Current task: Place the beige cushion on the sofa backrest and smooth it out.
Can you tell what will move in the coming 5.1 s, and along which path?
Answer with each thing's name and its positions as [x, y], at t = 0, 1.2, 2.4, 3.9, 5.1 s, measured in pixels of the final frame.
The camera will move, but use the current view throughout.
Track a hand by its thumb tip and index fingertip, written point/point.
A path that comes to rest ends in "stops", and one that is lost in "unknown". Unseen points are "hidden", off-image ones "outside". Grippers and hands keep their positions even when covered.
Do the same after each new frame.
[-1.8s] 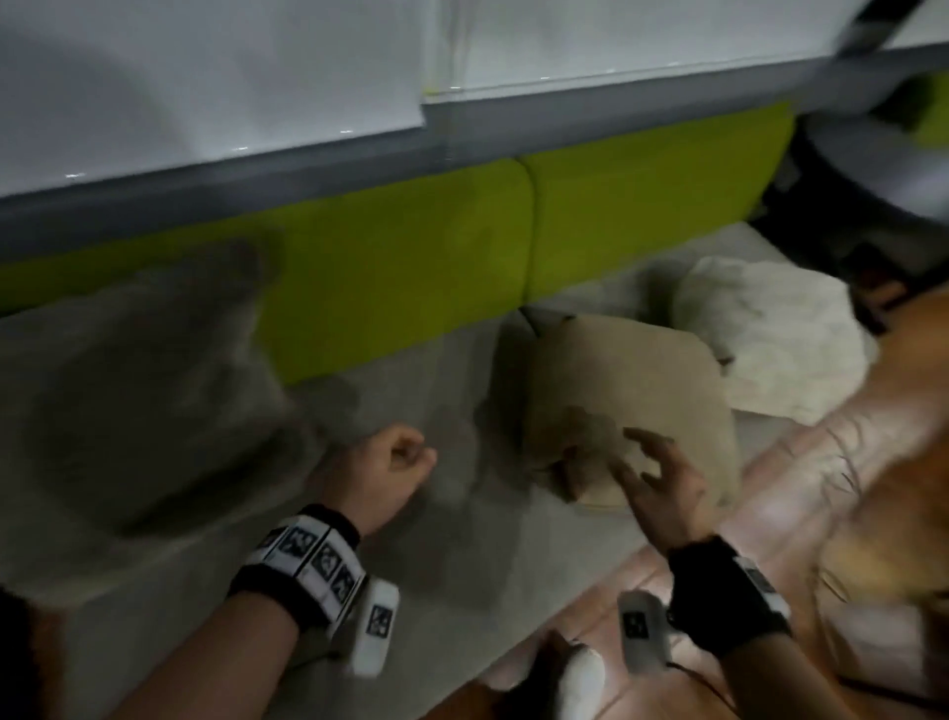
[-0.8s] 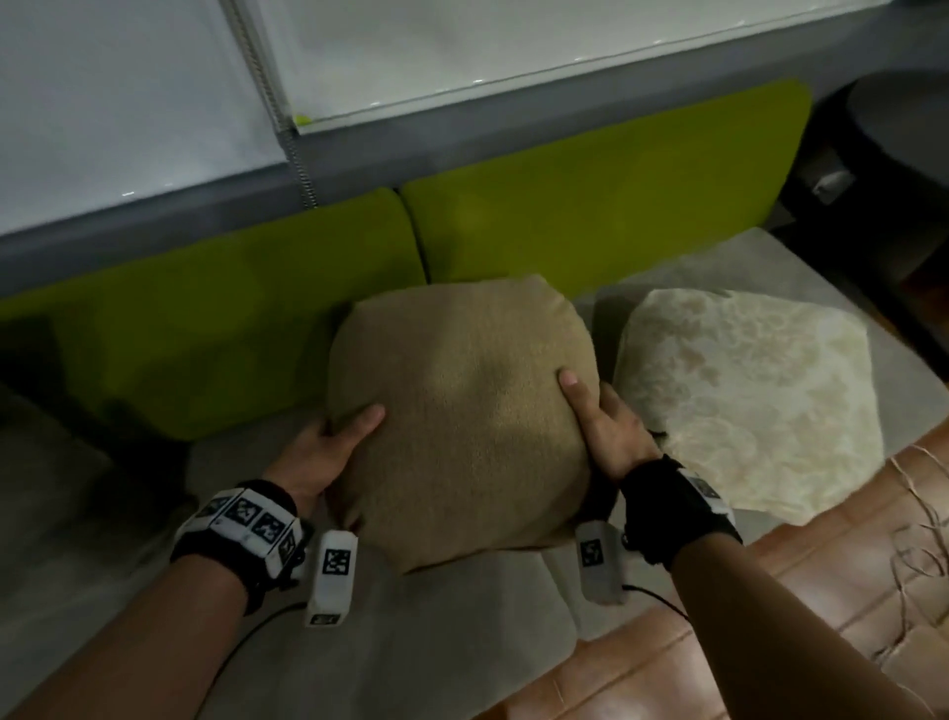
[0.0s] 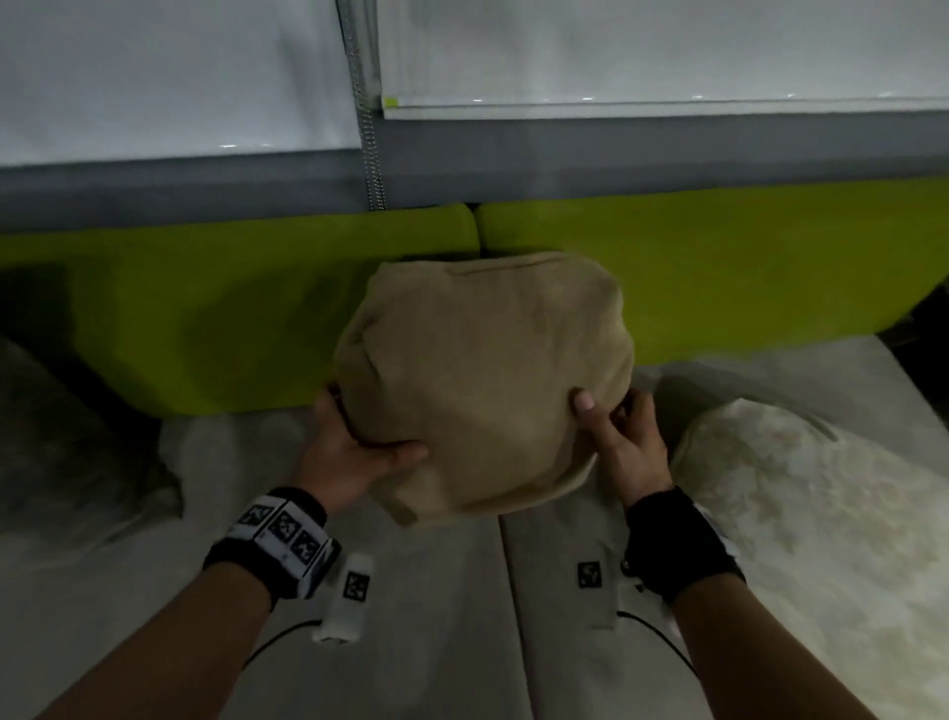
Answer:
beige woven cushion: [483, 383] [490, 401] [502, 395] [497, 395] [478, 377]
left hand: [428, 455]/[359, 374] [378, 350]/[387, 348] [342, 342]/[342, 333] [309, 348]/[315, 341] [370, 298]/[325, 275]
right hand: [578, 395]/[610, 381] [584, 359]/[567, 345] [665, 274]/[677, 266] [651, 311]/[646, 306] [549, 272]/[559, 240]

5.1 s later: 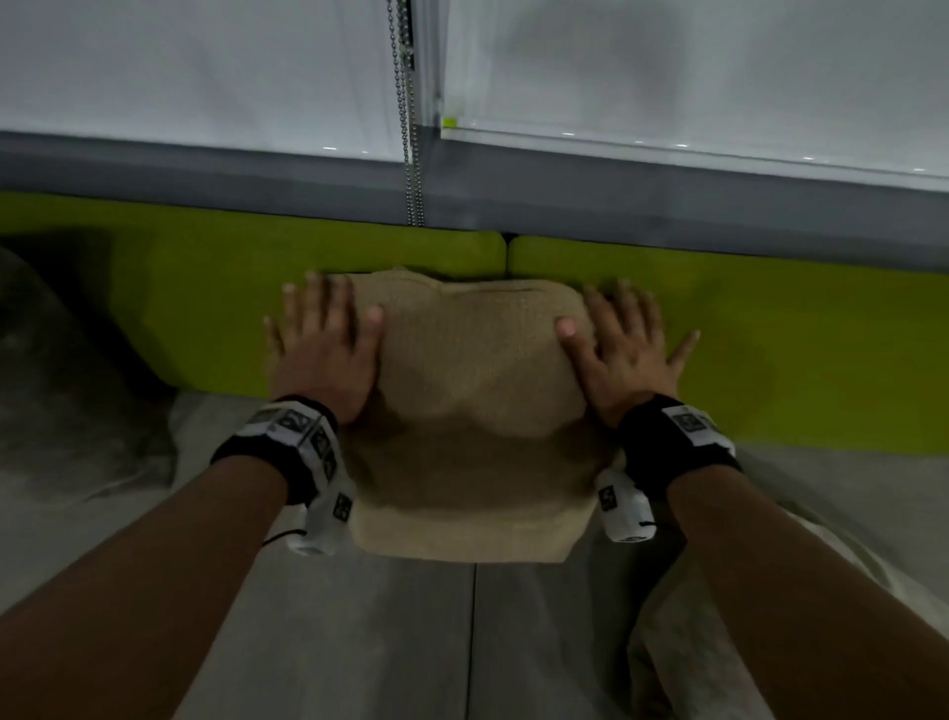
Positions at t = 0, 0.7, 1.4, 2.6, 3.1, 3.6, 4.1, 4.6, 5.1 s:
beige woven cushion: [472, 416] [482, 437] [490, 457] [459, 436] [465, 427] [474, 428] [482, 408] [483, 437] [479, 441]
left hand: [373, 313]/[340, 281] [298, 277]/[300, 273] [337, 347]/[328, 358] [315, 409]/[324, 395] unknown
right hand: [568, 318]/[591, 286] [711, 297]/[714, 297] [630, 358]/[630, 373] [646, 427]/[630, 411] [685, 371]/[657, 368] [702, 373]/[725, 361] [563, 386]/[572, 320] [693, 351]/[676, 343] [614, 433]/[630, 379]

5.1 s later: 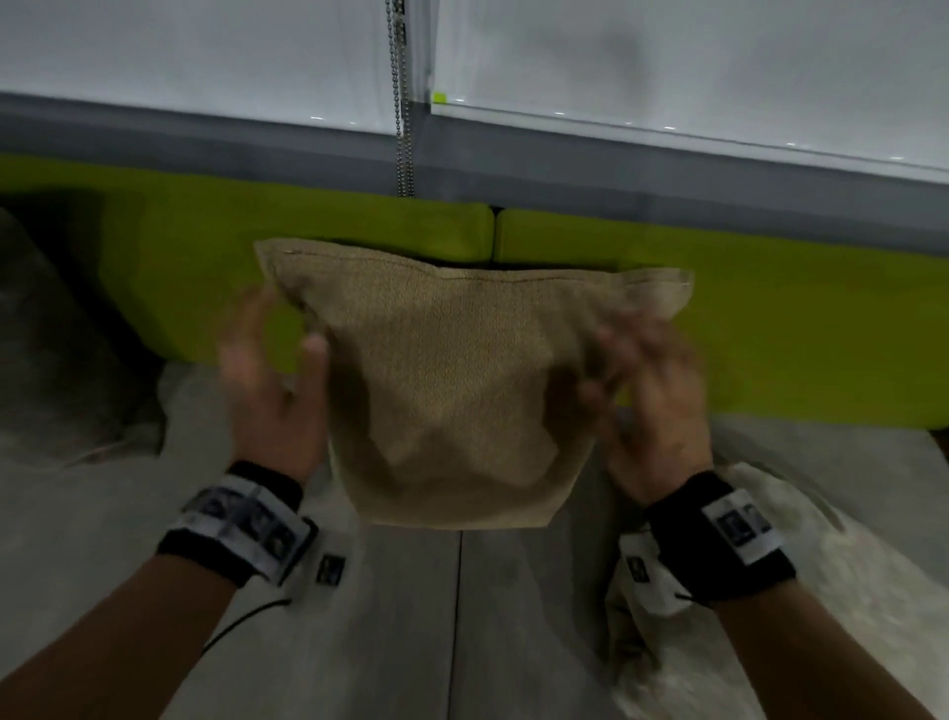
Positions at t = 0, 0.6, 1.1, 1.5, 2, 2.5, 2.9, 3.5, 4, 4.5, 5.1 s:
beige woven cushion: [467, 389] [472, 389] [467, 374] [462, 386] [455, 383] [441, 346] [499, 418] [491, 397] [487, 396] [500, 404] [504, 401]
left hand: [309, 335]/[276, 290] [314, 321]/[295, 298] [293, 291]/[289, 305] [338, 514]/[344, 524] [423, 497]/[390, 481] [409, 365]/[333, 299] [468, 385]/[398, 254] [419, 441]/[367, 361] [320, 323]/[334, 312] [382, 317]/[386, 329] [367, 332]/[367, 337]
right hand: [593, 380]/[608, 328] [630, 369]/[617, 357] [632, 342]/[638, 345] [559, 391]/[552, 342] [469, 406]/[518, 292] [593, 441]/[657, 332] [568, 443]/[596, 397] [578, 409]/[631, 352] [675, 319]/[657, 314] [634, 376]/[618, 367] [668, 316]/[659, 309]

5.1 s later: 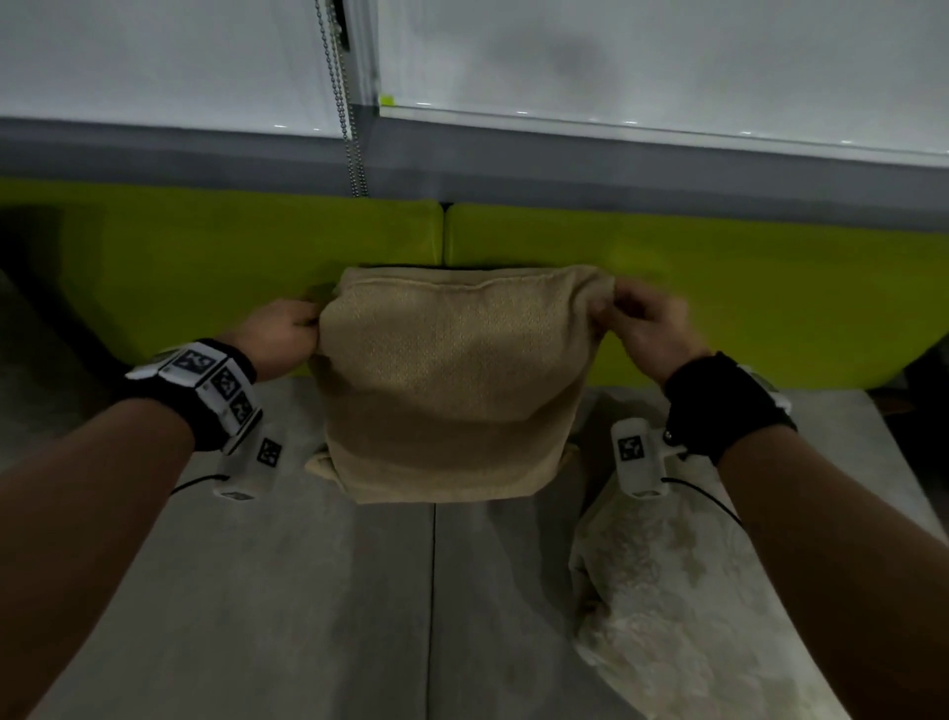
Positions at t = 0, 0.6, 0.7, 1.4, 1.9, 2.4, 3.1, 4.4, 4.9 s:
beige woven cushion: [454, 383] [466, 376] [459, 374] [450, 375] [458, 375] [463, 375] [454, 366] [435, 361] [435, 351]
left hand: [323, 327]/[325, 333] [368, 297]/[362, 303] [344, 289]/[342, 295] [256, 267]/[243, 247] [238, 292]/[240, 271] [326, 323]/[319, 315] [282, 274]/[273, 263] [421, 381]/[413, 326] [361, 295]/[337, 257]
right hand: [597, 296]/[592, 290] [608, 286]/[642, 272] [658, 257]/[670, 252] [616, 282]/[622, 275] [642, 284]/[642, 292] [633, 273]/[625, 284] [650, 286]/[635, 283] [439, 402]/[435, 342] [493, 292]/[514, 254]

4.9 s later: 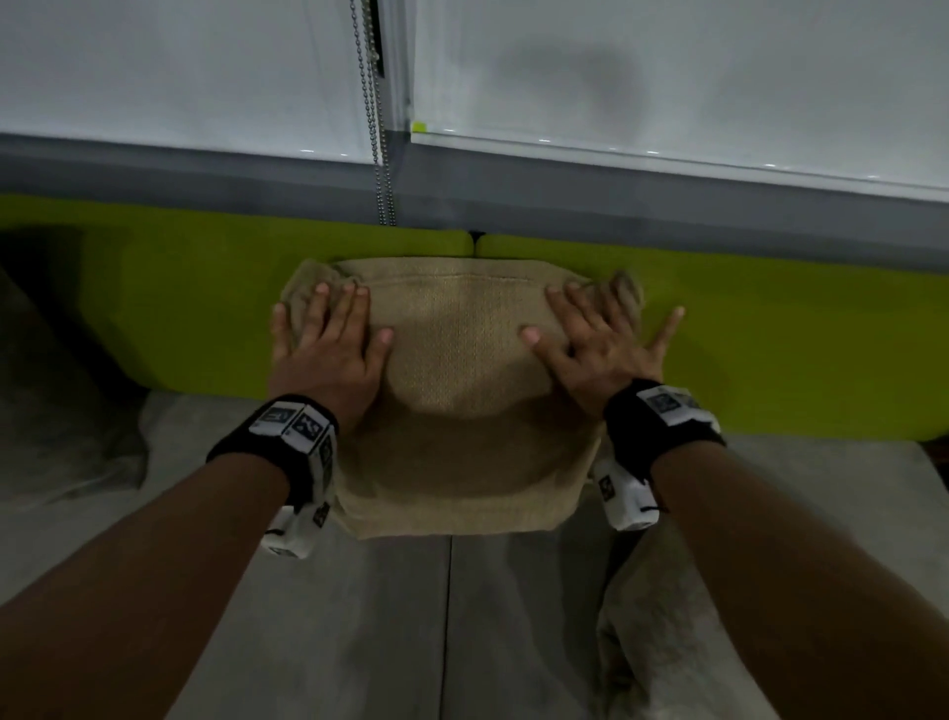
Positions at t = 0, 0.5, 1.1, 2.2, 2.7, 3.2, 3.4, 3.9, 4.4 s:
beige woven cushion: [463, 393] [467, 409] [475, 408] [469, 399] [449, 412] [444, 410] [444, 422] [474, 417] [471, 412]
left hand: [387, 330]/[363, 288] [378, 429]/[342, 382] [298, 362]/[302, 373] [452, 372]/[417, 307] [440, 381]/[406, 315] [442, 389]/[408, 318] [357, 341]/[315, 293] [261, 278]/[263, 288] [270, 250]/[288, 262]
right hand: [528, 332]/[550, 290] [577, 471]/[591, 399] [655, 387]/[645, 399] [528, 325]/[553, 283] [652, 316]/[646, 323] [604, 338]/[636, 301] [670, 324]/[650, 327] [691, 315]/[691, 331] [675, 283]/[664, 293]

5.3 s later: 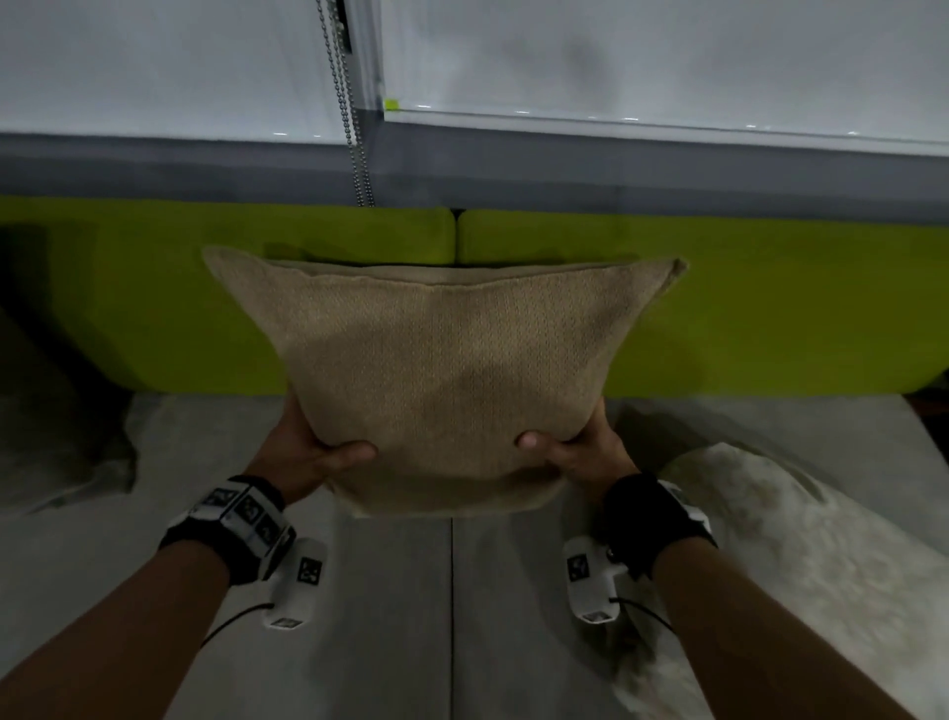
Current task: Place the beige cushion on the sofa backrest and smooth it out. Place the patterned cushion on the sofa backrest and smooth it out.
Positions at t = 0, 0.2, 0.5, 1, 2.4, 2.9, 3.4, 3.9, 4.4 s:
beige woven cushion: [448, 380] [453, 388] [720, 440] stops
cream floral patterned cushion: [786, 586] [786, 586] [786, 586] outside outside outside outside outside outside
left hand: [384, 448]/[326, 363] [380, 508]/[369, 465] [519, 645]/[498, 616] [806, 524]/[677, 492] [937, 433]/[870, 361] outside outside outside outside
right hand: [510, 440]/[571, 365] [539, 459]/[605, 395] [789, 615]/[808, 569] outside outside outside outside outside outside

